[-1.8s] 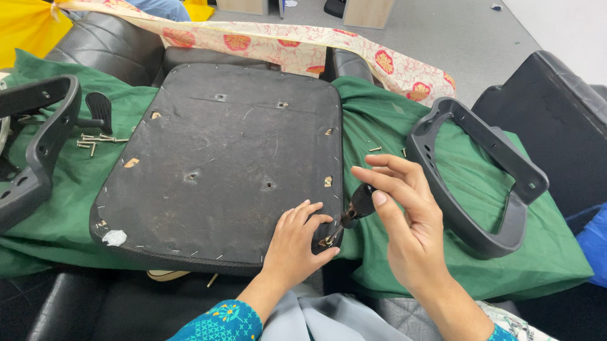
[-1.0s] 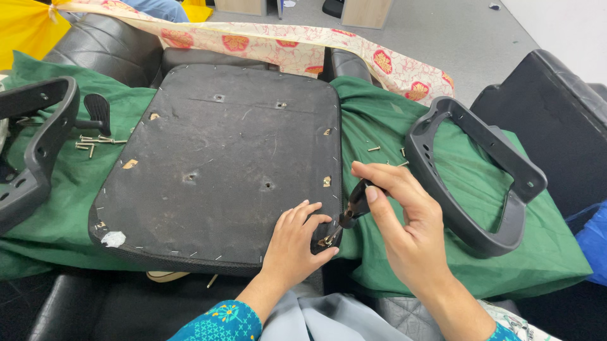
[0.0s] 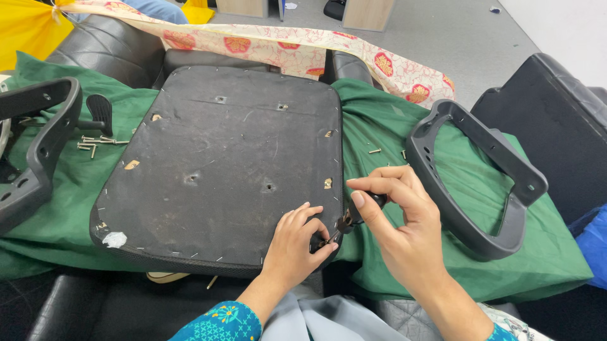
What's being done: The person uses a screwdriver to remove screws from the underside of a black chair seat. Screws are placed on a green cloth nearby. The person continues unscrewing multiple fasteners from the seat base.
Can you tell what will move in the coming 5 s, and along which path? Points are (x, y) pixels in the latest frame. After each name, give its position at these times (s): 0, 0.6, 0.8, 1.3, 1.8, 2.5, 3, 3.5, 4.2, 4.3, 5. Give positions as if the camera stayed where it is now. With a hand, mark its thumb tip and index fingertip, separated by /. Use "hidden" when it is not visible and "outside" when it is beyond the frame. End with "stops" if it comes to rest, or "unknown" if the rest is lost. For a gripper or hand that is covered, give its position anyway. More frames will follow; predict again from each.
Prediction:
left hand: (334, 245)/(321, 238) (332, 245)/(323, 241) (330, 246)/(325, 243) (332, 246)/(322, 241) (330, 246)/(323, 243) (331, 248)/(321, 242) (335, 255)/(325, 224) stops
right hand: (359, 196)/(354, 184) (367, 196)/(354, 178) (360, 199)/(352, 185) (360, 195)/(363, 186) (362, 193)/(363, 184) (357, 194)/(352, 175) (354, 194)/(351, 174) (358, 194)/(352, 176) (356, 194)/(351, 175) (362, 194)/(353, 173) (368, 193)/(358, 170)

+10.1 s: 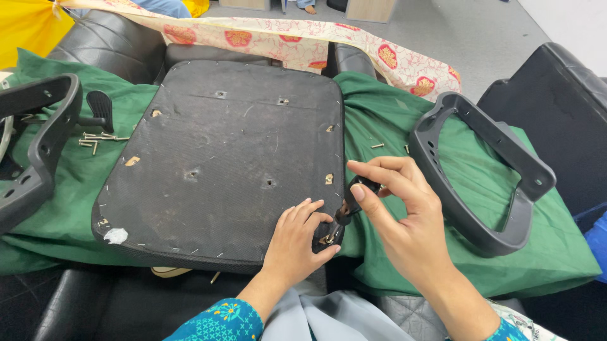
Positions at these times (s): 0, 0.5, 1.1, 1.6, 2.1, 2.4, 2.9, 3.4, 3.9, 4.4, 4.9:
right hand: (358, 191)/(354, 166) (358, 190)/(352, 169) (362, 190)/(356, 168) (367, 190)/(358, 166) (371, 190)/(357, 163) (359, 191)/(353, 167) (368, 187)/(360, 163) (372, 190)/(356, 165) (358, 192)/(356, 171) (363, 191)/(356, 168) (370, 193)/(355, 167)

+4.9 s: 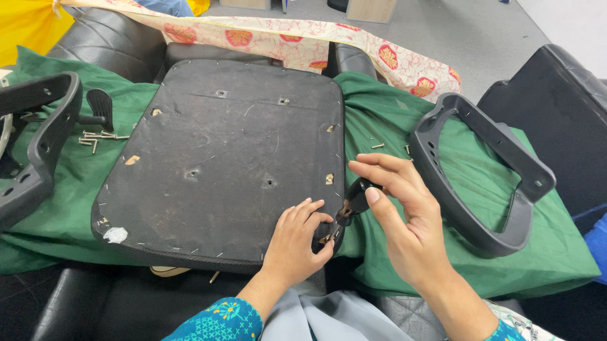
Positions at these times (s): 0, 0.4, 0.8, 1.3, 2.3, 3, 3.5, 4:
right hand: (371, 193)/(356, 167) (358, 193)/(355, 171) (373, 193)/(359, 165) (362, 194)/(356, 169) (368, 192)/(355, 166) (366, 193)/(357, 169) (372, 199)/(355, 170) (352, 197)/(353, 175)

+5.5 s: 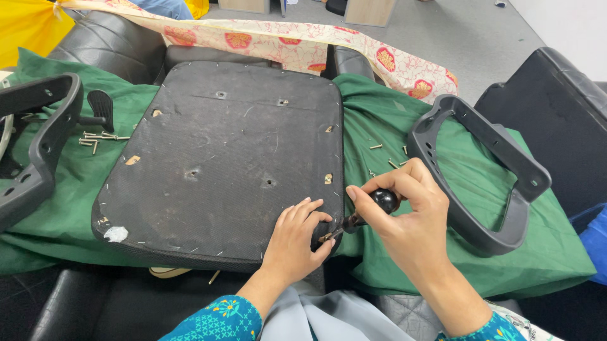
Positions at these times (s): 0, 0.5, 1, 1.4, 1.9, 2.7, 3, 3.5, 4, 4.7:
black-handled screwdriver: (358, 218) (354, 214) (354, 207) (348, 202) (346, 204) (354, 208) (375, 194) (394, 208) (383, 165) (381, 169)
silver screw: (328, 237) (325, 235) (331, 235) (330, 234) (329, 234) (330, 235) (317, 225) stops
left hand: (331, 241)/(326, 220) (328, 242)/(327, 220) (334, 241)/(324, 237) (332, 239)/(322, 238) (332, 240)/(324, 236) (333, 241)/(324, 239) (334, 229)/(325, 226) (342, 165)/(342, 157) (359, 142)/(360, 131) (351, 141)/(348, 143)
right hand: (354, 193)/(365, 188) (361, 191)/(353, 181) (365, 182)/(368, 174) (368, 183)/(359, 166) (352, 183)/(362, 172) (360, 189)/(369, 175) (392, 172)/(398, 165) (395, 231)/(384, 218) (372, 173)/(371, 184) (370, 176)/(371, 186)

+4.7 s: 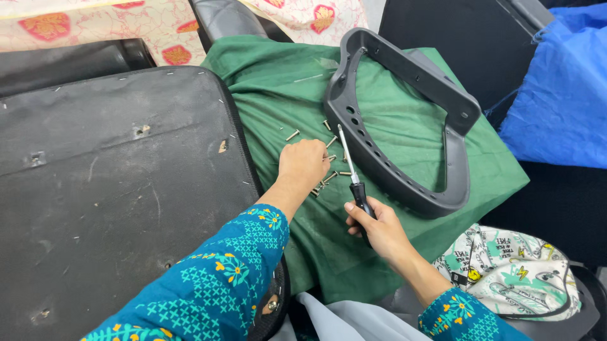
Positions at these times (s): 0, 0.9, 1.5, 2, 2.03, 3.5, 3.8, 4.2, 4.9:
black-handled screwdriver: (359, 195) (354, 186) (364, 165) (361, 143) (359, 143) (323, 125) stops
silver screw: (330, 158) (302, 159) (310, 159) stops
left hand: (324, 159)/(320, 160) (299, 156)/(306, 140) (310, 163)/(310, 154) (310, 165)/(307, 160) stops
right hand: (348, 205)/(349, 214) (357, 194)/(348, 195) (369, 178)/(388, 162) (366, 139)/(389, 116) (364, 139)/(387, 116) (330, 93)/(323, 72) (334, 95)/(332, 70) (329, 96)/(321, 77) (330, 100)/(323, 77)

